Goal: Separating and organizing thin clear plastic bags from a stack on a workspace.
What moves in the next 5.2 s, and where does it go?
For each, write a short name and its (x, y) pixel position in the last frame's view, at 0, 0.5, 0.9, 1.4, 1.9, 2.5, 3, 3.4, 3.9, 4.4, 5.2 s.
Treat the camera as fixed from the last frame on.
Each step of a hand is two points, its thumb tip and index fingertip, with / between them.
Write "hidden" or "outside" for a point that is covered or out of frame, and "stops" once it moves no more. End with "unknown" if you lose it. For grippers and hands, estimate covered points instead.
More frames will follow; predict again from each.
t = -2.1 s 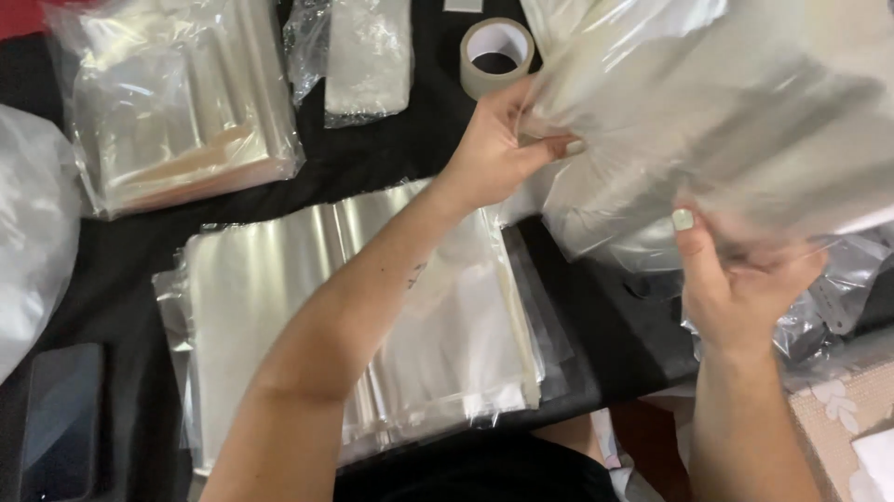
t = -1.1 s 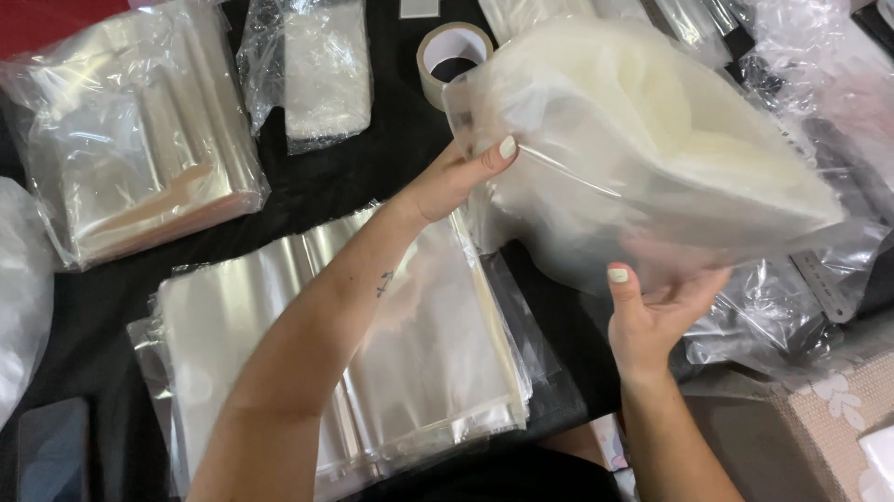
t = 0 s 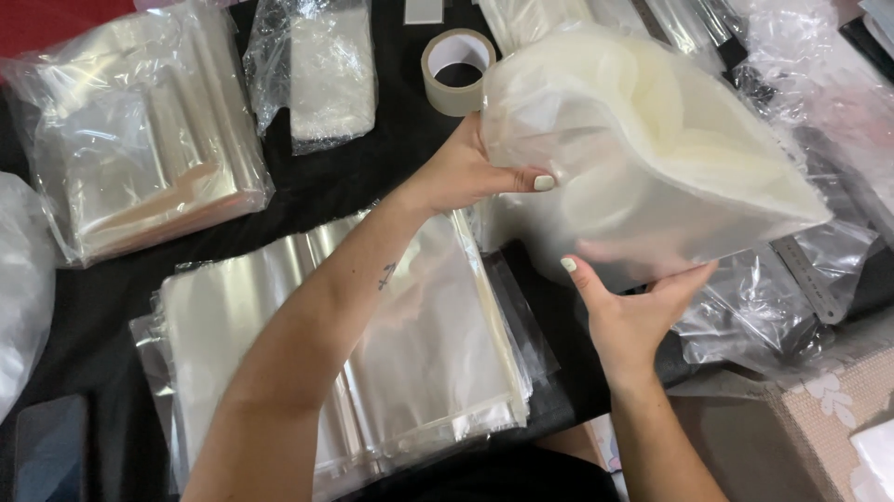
bundle of small clear plastic bags: (643, 160) (650, 150) (701, 149) (423, 307) (357, 328) (360, 328) (372, 325) (366, 330) (364, 328) (361, 332) (424, 353)
large clear plastic bag: (754, 296) (754, 296) (754, 296) (754, 296) (755, 264) (858, 182) (593, 106) (297, 233) (330, 289) (350, 307) (374, 280)
left hand: (551, 183)/(557, 134) (550, 178)/(562, 142) (609, 127)/(612, 121) (387, 283)/(348, 271) (322, 327)/(324, 318) (320, 327)/(324, 336) (329, 325)/(314, 311) (318, 328)/(312, 312) (316, 325)/(320, 313) (319, 327)/(306, 307) (386, 347)/(363, 333)
right hand: (576, 257)/(704, 244) (553, 247)/(703, 247) (620, 223)/(730, 201) (478, 339)/(495, 264) (681, 336)/(721, 297) outside outside (349, 153)/(355, 187) (344, 190)/(344, 178) (477, 367)/(475, 343) (488, 370)/(475, 354)

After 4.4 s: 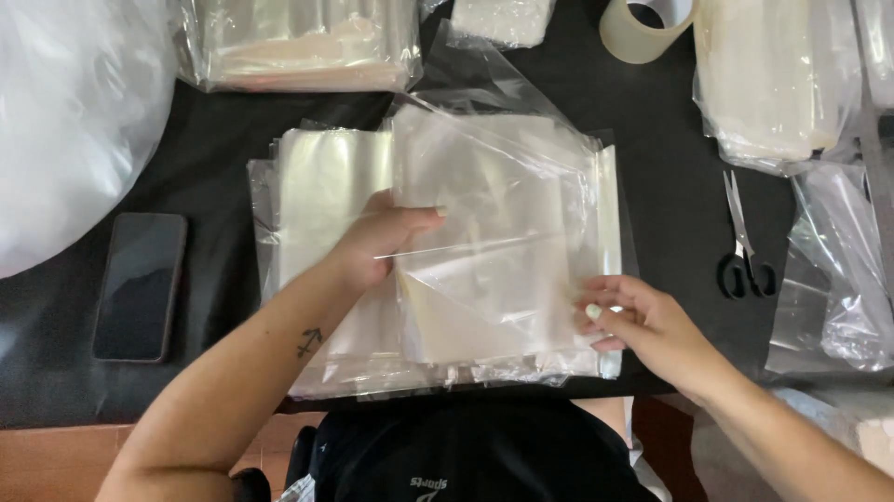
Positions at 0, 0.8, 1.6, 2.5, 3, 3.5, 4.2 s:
bundle of small clear plastic bags: (482, 240) (555, 276) (568, 285) (635, 337) (834, 305) (796, 263) (696, 151)
large clear plastic bag: (496, 209) (563, 185) (563, 185) (563, 185) (610, 124) (418, 184) (436, 215)
left hand: (455, 220)/(425, 201) (526, 258)/(479, 242) (516, 324)/(471, 348) (522, 213)/(562, 216) (573, 8)/(606, 36) (330, 15)/(360, 19) (454, 224)/(464, 207)
right hand: (595, 306)/(584, 286) (637, 307)/(604, 292) (608, 335)/(607, 325) (757, 395)/(696, 385) (873, 377)/(833, 386) unknown

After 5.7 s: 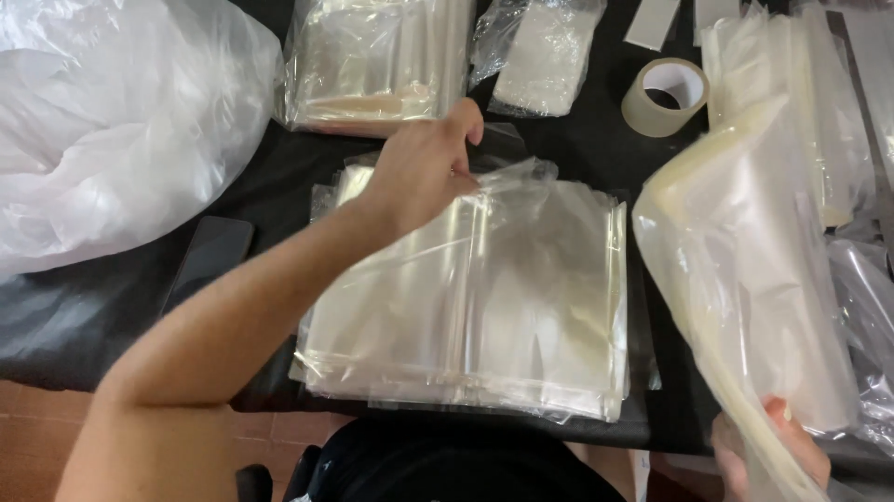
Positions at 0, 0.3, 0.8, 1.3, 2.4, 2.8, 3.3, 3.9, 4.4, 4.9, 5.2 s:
bundle of small clear plastic bags: (754, 286) (735, 324) (673, 435) (622, 425) (603, 447) (593, 421) (586, 424) (576, 431) (586, 429) (581, 420) (566, 423)
large clear plastic bag: (468, 244) (468, 256) (463, 265) (465, 265) (470, 244) (471, 243) (469, 242) (479, 235) stops
left hand: (484, 198)/(472, 159) (528, 267)/(495, 241) (546, 313)/(521, 287) (573, 294)/(527, 278) (473, 288)/(533, 264) (473, 289)/(480, 297) (459, 280)/(488, 274) (450, 279)/(456, 284) (423, 284)/(465, 260) (439, 302)/(473, 283) (441, 305)/(483, 299)
right hand: (778, 401)/(757, 454) (779, 432)/(748, 434) (864, 477)/(821, 472) (719, 498)/(710, 475) (682, 488)/(676, 454) outside/(687, 468) outside/(685, 472) outside/(604, 415) (644, 456)/(639, 431) outside/(682, 472) (655, 458)/(631, 457)

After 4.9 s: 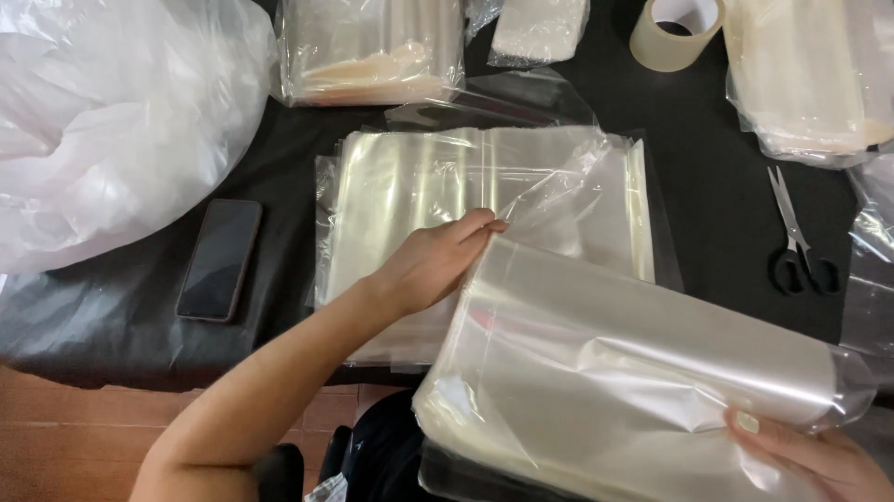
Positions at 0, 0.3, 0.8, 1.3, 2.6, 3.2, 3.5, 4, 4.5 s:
bundle of small clear plastic bags: (622, 370) (609, 366) (667, 283) (642, 250) (574, 285) (591, 223) (638, 177) (623, 168) (603, 241)
large clear plastic bag: (496, 181) (497, 180) (529, 158) (541, 117) (435, 170) (555, 97) (630, 78) (552, 119) (447, 183)
left hand: (466, 253)/(500, 230) (469, 257)/(512, 245) (442, 268)/(523, 249) (514, 311)/(613, 262) (524, 169)/(537, 162) (652, 238)/(707, 223) (449, 123)/(360, 91) (487, 162)/(478, 205) (431, 237)/(435, 217)
right hand: (762, 449)/(736, 412) (711, 390)/(683, 394) (720, 341)/(715, 320) (677, 358)/(737, 325) (634, 355)/(652, 327) (645, 309)/(670, 271) (686, 289)/(704, 261) (665, 265)/(689, 253) (663, 307)/(680, 280)

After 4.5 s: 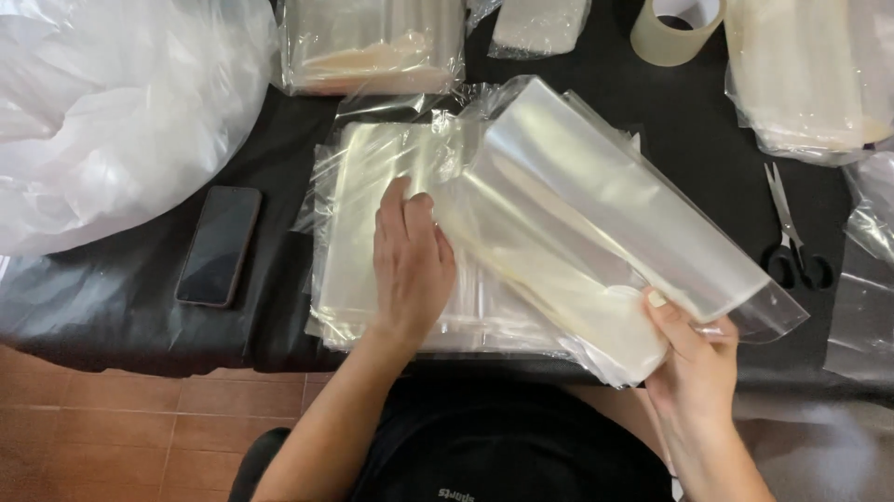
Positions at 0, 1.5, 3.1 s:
bundle of small clear plastic bags: (594, 234) (477, 272) (526, 154)
large clear plastic bag: (440, 174) (412, 182) (544, 148)
left hand: (424, 228)/(428, 208) (466, 151)/(508, 152) (421, 2)/outside
right hand: (651, 300)/(668, 274) (562, 335)/(538, 321) (597, 222)/(615, 187)

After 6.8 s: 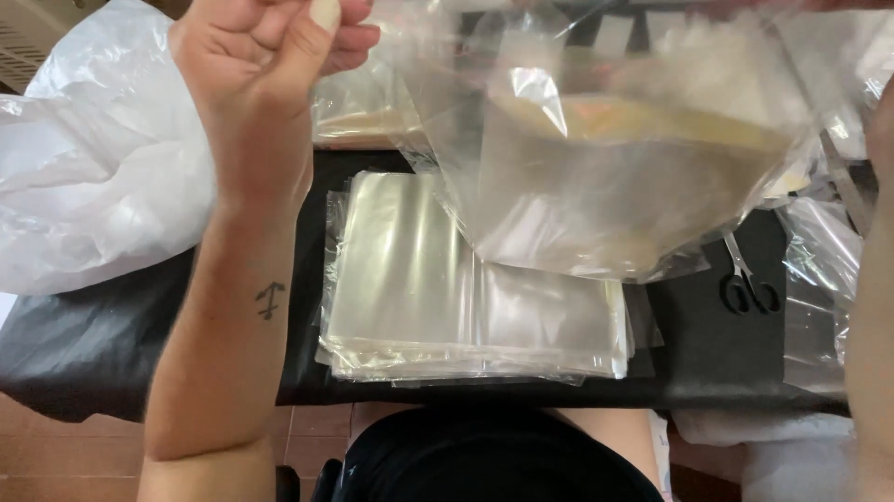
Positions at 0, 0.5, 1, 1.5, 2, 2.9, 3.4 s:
bundle of small clear plastic bags: (622, 181) (572, 214) (542, 234) (483, 260) (488, 255) stops
large clear plastic bag: (601, 139) (589, 179) (583, 201) (495, 268) (504, 279) (505, 274) (496, 262)
left hand: outside (475, 317)/(478, 222) (449, 252)/(484, 202) (452, 216)/(475, 184) (395, 259)/(402, 235) (426, 288)/(411, 259) (623, 399)/(673, 328)

